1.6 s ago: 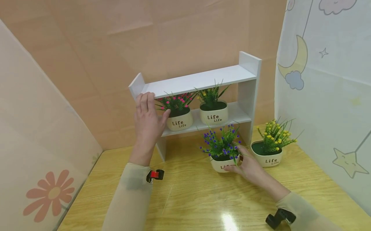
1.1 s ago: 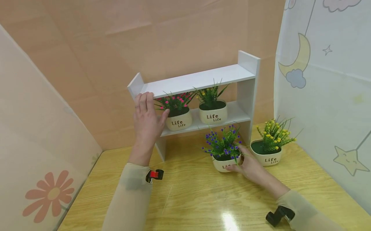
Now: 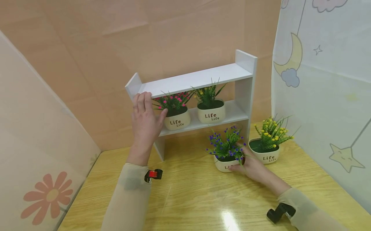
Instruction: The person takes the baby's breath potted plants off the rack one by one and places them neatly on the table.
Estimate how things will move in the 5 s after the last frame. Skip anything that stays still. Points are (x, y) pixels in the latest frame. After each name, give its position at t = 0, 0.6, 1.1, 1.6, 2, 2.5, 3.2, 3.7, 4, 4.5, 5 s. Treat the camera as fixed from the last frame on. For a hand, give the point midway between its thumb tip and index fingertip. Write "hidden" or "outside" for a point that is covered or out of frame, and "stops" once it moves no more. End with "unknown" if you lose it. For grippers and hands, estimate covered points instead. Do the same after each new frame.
right hand: (237, 156) (236, 156) (237, 156) (237, 154) (237, 155) (238, 154) (240, 154) (243, 154) (244, 152) (245, 148) (246, 137)

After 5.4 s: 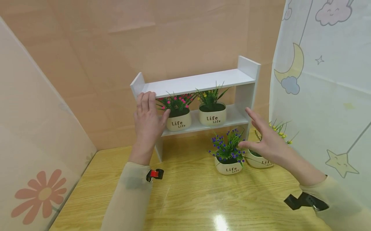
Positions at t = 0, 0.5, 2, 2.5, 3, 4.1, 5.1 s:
right hand: (247, 127) (245, 107) (236, 91) (235, 92) (234, 95) stops

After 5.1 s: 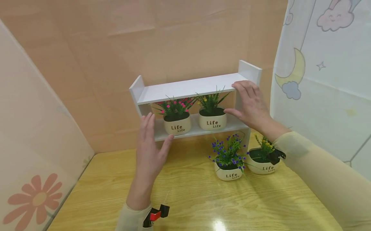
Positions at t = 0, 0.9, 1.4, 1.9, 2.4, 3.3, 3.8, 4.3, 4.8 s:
left hand: (165, 125) (173, 127) (174, 121) (176, 117) (178, 117) (177, 117) (176, 119) (176, 121) (175, 123)

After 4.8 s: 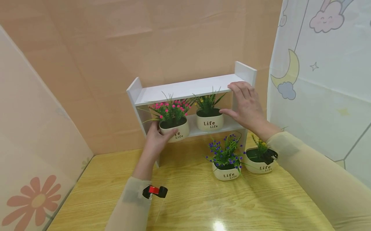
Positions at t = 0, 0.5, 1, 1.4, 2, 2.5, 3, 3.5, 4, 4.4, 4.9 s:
pink-flowered plant in cream pot: (173, 122) (171, 124) (169, 128) (167, 132) (169, 139) (173, 144) (181, 150) (186, 154) (188, 159) (188, 161) (187, 164)
left hand: (172, 124) (171, 126) (167, 131) (165, 135) (168, 143) (172, 147) (180, 152) (186, 157) (189, 162) stops

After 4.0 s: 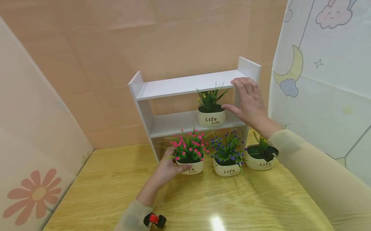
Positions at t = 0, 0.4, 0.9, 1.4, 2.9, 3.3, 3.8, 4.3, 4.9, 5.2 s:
pink-flowered plant in cream pot: (190, 155) (189, 157) (188, 159) (188, 162) (189, 165) stops
left hand: (190, 158) (191, 161) (190, 160) (188, 160) (194, 167) (195, 167) (196, 166) (182, 163) (177, 158) (174, 155)

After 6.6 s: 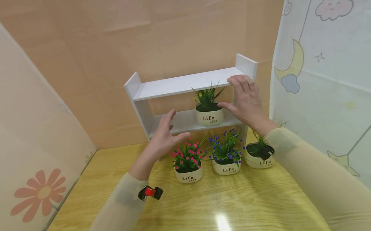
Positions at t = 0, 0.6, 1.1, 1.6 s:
left hand: (185, 121) (195, 112) (201, 107) (204, 106)

